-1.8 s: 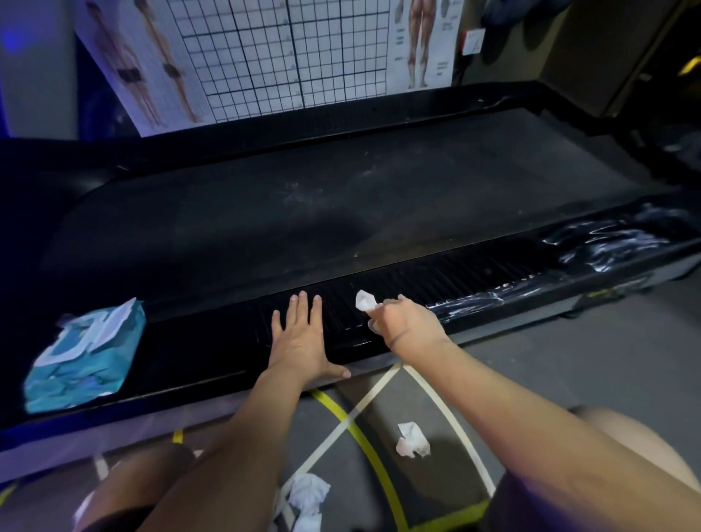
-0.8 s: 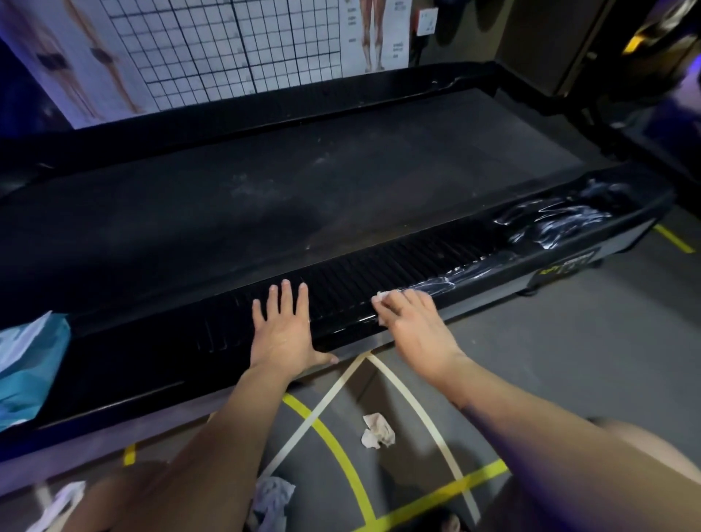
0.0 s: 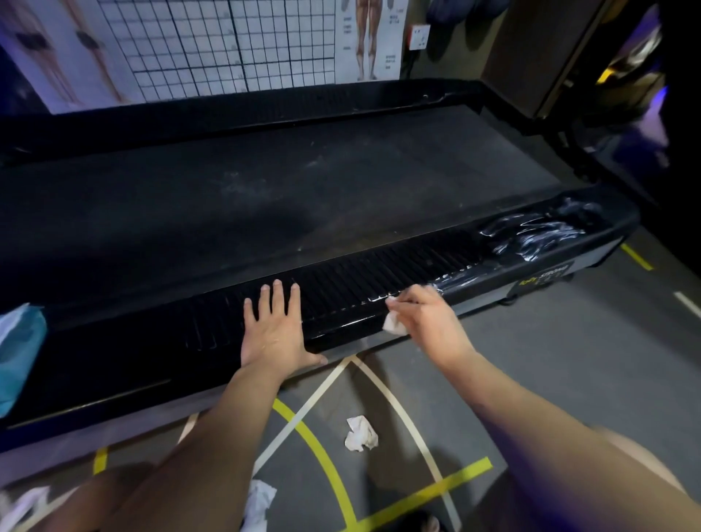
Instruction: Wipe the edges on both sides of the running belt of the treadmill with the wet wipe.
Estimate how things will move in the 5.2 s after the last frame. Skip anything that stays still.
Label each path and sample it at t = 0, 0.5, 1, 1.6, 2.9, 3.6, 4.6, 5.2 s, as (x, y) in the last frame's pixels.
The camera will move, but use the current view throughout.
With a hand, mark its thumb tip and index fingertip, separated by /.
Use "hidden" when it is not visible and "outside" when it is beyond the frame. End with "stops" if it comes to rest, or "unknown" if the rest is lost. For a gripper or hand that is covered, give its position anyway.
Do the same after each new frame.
crumpled white wet wipe: (393, 320) (358, 316) (361, 304) (362, 288) (412, 283) (444, 276) (390, 275) (401, 275)
left hand: (330, 356)/(290, 278) (329, 353)/(290, 278) (329, 354)/(289, 278) (328, 352)/(288, 278) (329, 352)/(289, 276) (328, 350)/(289, 277) (360, 344)/(324, 272) (359, 344)/(324, 272)
right hand: (391, 321)/(392, 321) (377, 325)/(352, 299) (380, 306)/(356, 289) (374, 290)/(367, 287) (422, 294)/(417, 295) (463, 286)/(453, 283) (401, 280)/(388, 282) (408, 285)/(401, 278)

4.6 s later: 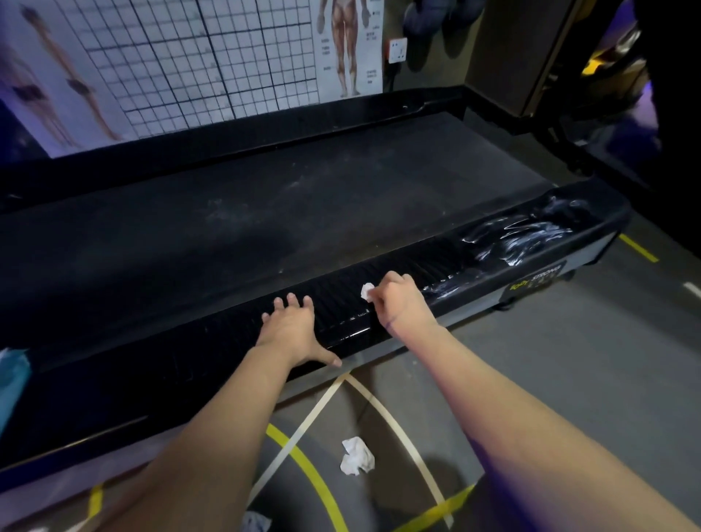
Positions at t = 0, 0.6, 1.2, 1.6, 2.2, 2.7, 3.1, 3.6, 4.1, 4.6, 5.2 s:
crumpled white wet wipe: (368, 292) (376, 291) (351, 319) (346, 309) (386, 283) (373, 317) (366, 285) (370, 321) (362, 308) (359, 300) (392, 296)
right hand: (379, 296)/(368, 298) (385, 302)/(377, 294) (366, 326)/(355, 323) (364, 319)/(362, 320) (393, 289)/(390, 287) (380, 319)/(381, 327) (375, 291)/(368, 284) (372, 318)/(377, 323) (388, 330)/(374, 319) (366, 327)/(356, 307) (405, 309)/(392, 289)

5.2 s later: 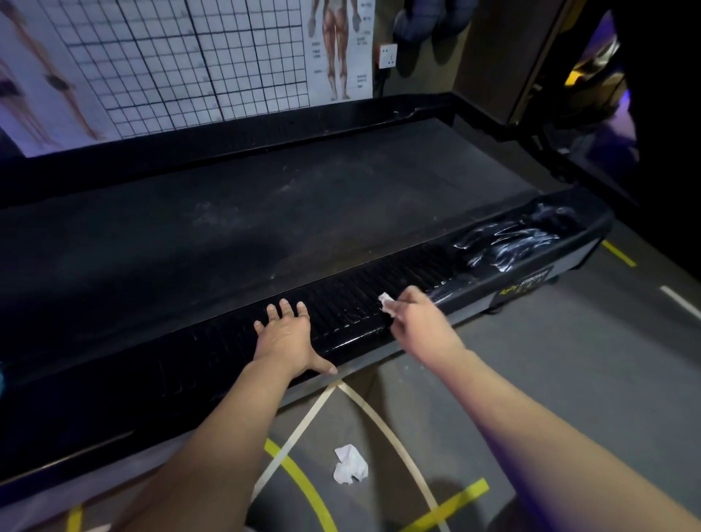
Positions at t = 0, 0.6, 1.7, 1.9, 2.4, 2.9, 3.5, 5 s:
crumpled white wet wipe: (387, 303) (392, 284) (421, 301) (422, 300) (425, 295) (440, 264) (481, 273) (394, 276)
left hand: (336, 373)/(297, 300) (389, 336)/(338, 274) (399, 334)/(345, 281) (397, 336)/(345, 282) (398, 333)/(346, 299) (447, 311)/(409, 247) (451, 302)/(402, 255) (398, 326)/(352, 274)
right hand: (400, 316)/(386, 296) (405, 312)/(396, 297) (430, 298)/(421, 291) (431, 297)/(423, 303) (432, 299)/(424, 286) (453, 276)/(445, 272) (483, 289)/(478, 282) (403, 283)/(399, 284)

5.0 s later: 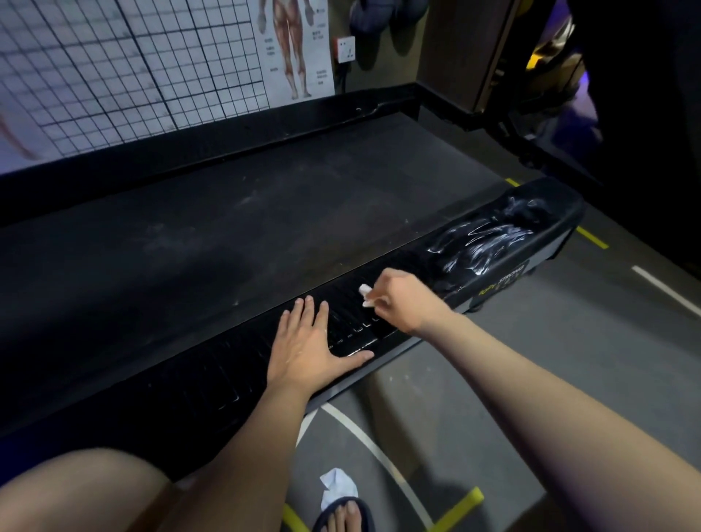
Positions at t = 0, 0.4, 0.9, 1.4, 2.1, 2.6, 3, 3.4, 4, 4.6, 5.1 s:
crumpled white wet wipe: (366, 294) (394, 316) (381, 316) (439, 288) (470, 261) (470, 261) (459, 268) (500, 235) (509, 225) (507, 223) (474, 256)
left hand: (373, 350)/(321, 294) (373, 349)/(321, 295) (372, 350)/(322, 295) (377, 351)/(336, 294) (453, 306)/(412, 257) (453, 304)/(407, 265) stops
right hand: (375, 301)/(372, 301) (397, 318)/(416, 324) (393, 322)/(384, 321) (452, 297)/(452, 305) (483, 279)/(475, 267) (482, 280)/(476, 266) (484, 285)/(469, 272) (508, 245)/(505, 248) (523, 233)/(517, 238) (520, 230)/(515, 236) (487, 263)/(481, 262)

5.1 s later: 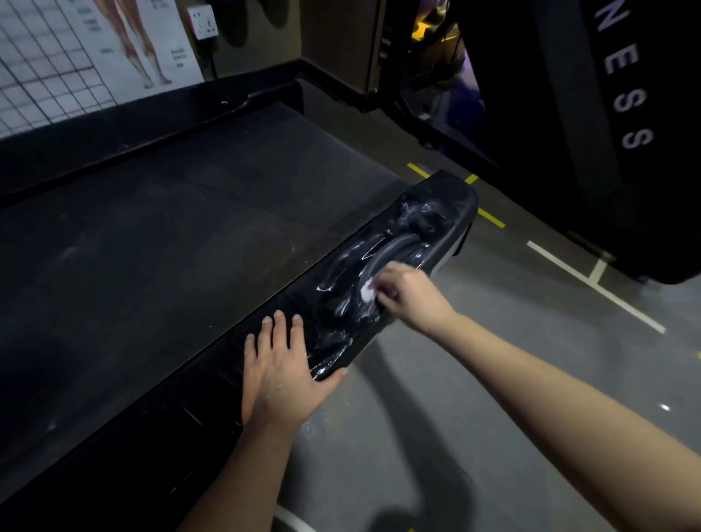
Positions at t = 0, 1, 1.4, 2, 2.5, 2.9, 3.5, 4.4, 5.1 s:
crumpled white wet wipe: (368, 291) (372, 234) (358, 274) (372, 269) (384, 285) (377, 261) (409, 202) (369, 250) (368, 235)
right hand: (383, 297)/(376, 296) (385, 236)/(376, 235) (367, 275)/(363, 273) (382, 273)/(378, 271) (397, 291)/(390, 290) (391, 265)/(383, 263) (425, 211)/(414, 211) (387, 252)/(376, 253) (386, 240)/(372, 241)

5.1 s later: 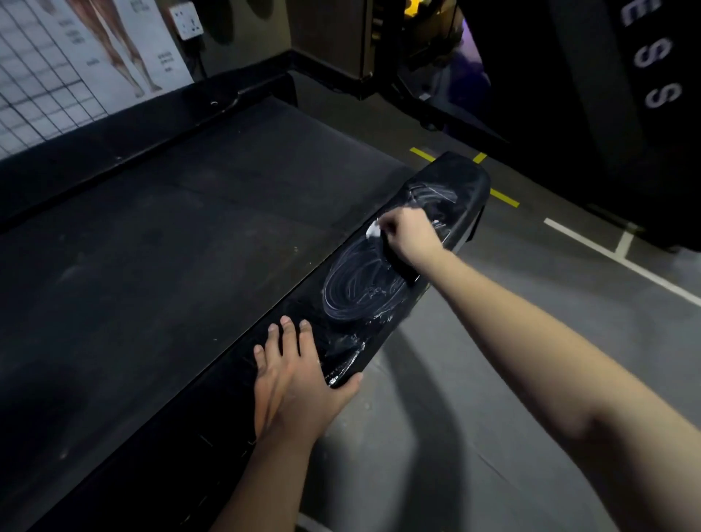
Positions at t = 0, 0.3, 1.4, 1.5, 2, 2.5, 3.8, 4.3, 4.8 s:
crumpled white wet wipe: (373, 229) (403, 240) (380, 265) (395, 240) (406, 254) (401, 235) (337, 317) (373, 310) (443, 194)
right hand: (392, 233)/(379, 236) (420, 240)/(406, 237) (397, 265)/(386, 263) (410, 241)/(401, 240) (414, 257)/(412, 254) (402, 238)/(405, 237) (353, 320)/(340, 320) (389, 314)/(377, 309) (461, 199)/(450, 195)

